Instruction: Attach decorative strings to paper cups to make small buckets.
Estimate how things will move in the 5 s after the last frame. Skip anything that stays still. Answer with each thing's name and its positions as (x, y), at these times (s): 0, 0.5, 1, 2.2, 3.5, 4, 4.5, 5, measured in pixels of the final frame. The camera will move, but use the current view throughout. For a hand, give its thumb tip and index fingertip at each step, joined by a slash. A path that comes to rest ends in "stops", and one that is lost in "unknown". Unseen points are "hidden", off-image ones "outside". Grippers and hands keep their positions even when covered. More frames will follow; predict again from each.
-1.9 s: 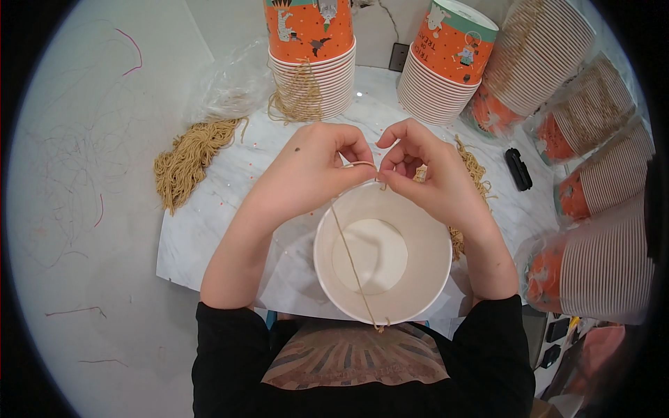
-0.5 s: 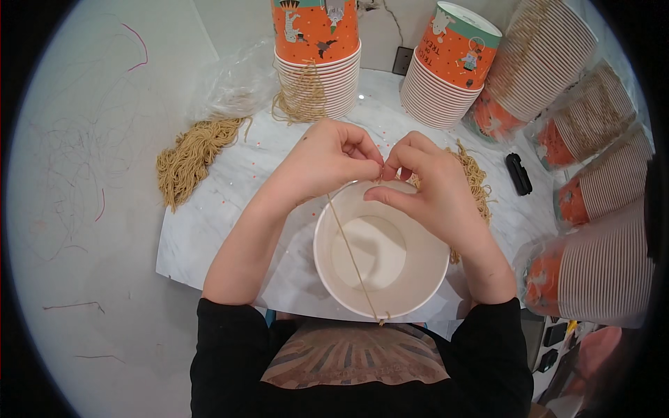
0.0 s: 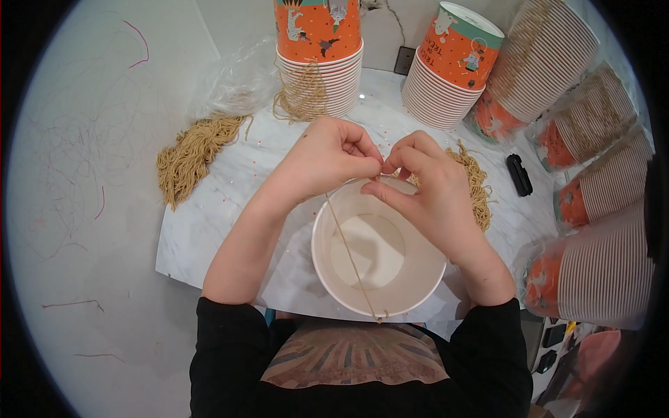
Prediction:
orange paper bucket with white inside: (378, 246) (375, 245) (374, 244) (370, 243) (366, 241) (364, 243) (364, 244) (368, 235)
tan twine string: (339, 224) (334, 222) (332, 223) (333, 223) (327, 220) (323, 219) (326, 222) (333, 216)
left hand: (373, 166)/(375, 166) (368, 169)/(373, 162) (369, 167)/(372, 159) (370, 167)/(373, 163) (364, 161)/(360, 167) (359, 167)/(349, 170) (354, 171)/(356, 169) (371, 157)/(373, 153)
right hand: (377, 188)/(393, 173) (380, 186)/(391, 172) (380, 183)/(390, 175) (382, 181)/(384, 170) (380, 181)/(383, 175) (377, 184)/(380, 177) (376, 182)/(380, 174) (386, 166)/(389, 157)

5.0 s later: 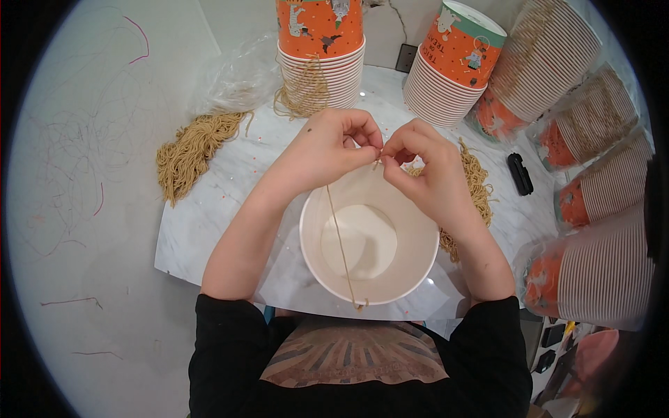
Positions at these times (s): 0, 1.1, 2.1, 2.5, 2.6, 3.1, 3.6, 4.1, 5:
left hand: (373, 154)/(374, 150) (368, 157)/(372, 153) (374, 146)/(375, 140) (373, 146)/(372, 143) (374, 147)/(373, 144) (373, 146)/(370, 139) (359, 150)/(362, 147) (378, 147)/(365, 153) (371, 143)/(364, 149)
right hand: (388, 164)/(391, 154) (386, 161)/(390, 155) (387, 146)/(386, 148) (386, 146)/(389, 149) (385, 148)/(391, 150) (382, 150)/(383, 149) (385, 147)/(381, 151) (384, 150)/(382, 150) (380, 154)/(381, 152)

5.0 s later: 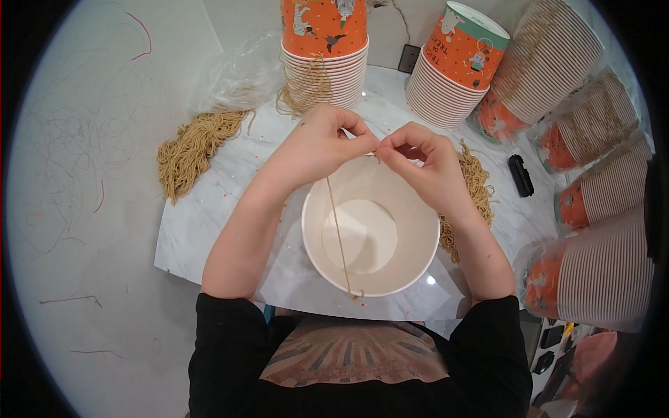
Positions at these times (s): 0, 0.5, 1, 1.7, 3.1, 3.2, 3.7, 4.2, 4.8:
left hand: (374, 143)/(368, 149) (367, 143)/(358, 150) (376, 153)/(373, 150) (373, 148)/(374, 144) (364, 140)/(368, 140) (359, 145)/(364, 142) (364, 152)/(362, 154) (369, 142)/(358, 151) (364, 140)/(358, 147)

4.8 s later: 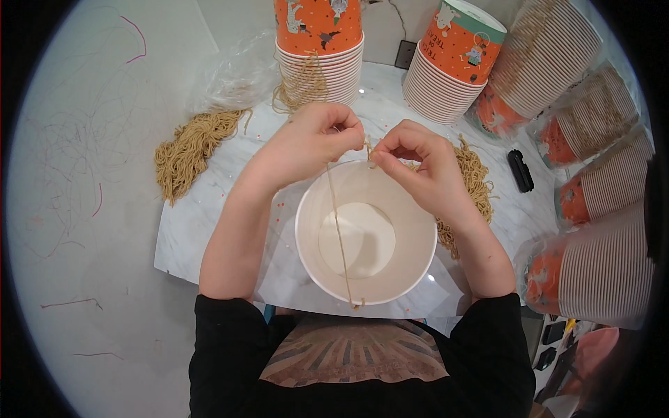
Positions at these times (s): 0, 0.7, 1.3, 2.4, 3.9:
orange paper bucket with white inside: (365, 232) (366, 233) (364, 238) (361, 244) (347, 248)
tan twine string: (333, 199) (333, 206) (336, 203) (348, 192) (323, 181)
left hand: (360, 137)/(355, 144) (374, 137)/(360, 147) (372, 135)/(362, 138) (372, 135)/(357, 113) (341, 98)/(320, 81)
right hand: (378, 158)/(381, 157) (379, 155)/(382, 155) (383, 156)/(383, 158) (379, 159)/(382, 157) (363, 166)/(352, 172)

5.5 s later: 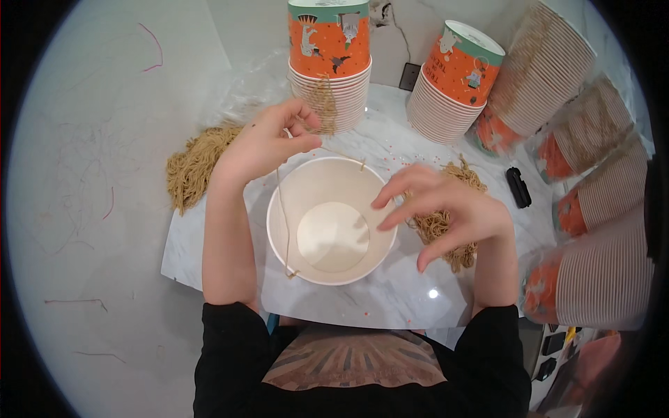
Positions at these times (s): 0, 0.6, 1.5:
orange paper bucket with white inside: (332, 220) (363, 218) (377, 45)
tan twine string: (280, 193) (298, 158) (284, 59)
left hand: (315, 140)/(311, 129) (291, 181)/(312, 138) (289, 80)/(300, 67)
right hand: (414, 254)/(391, 219) (440, 187)/(424, 177) (358, 126)/(431, 25)

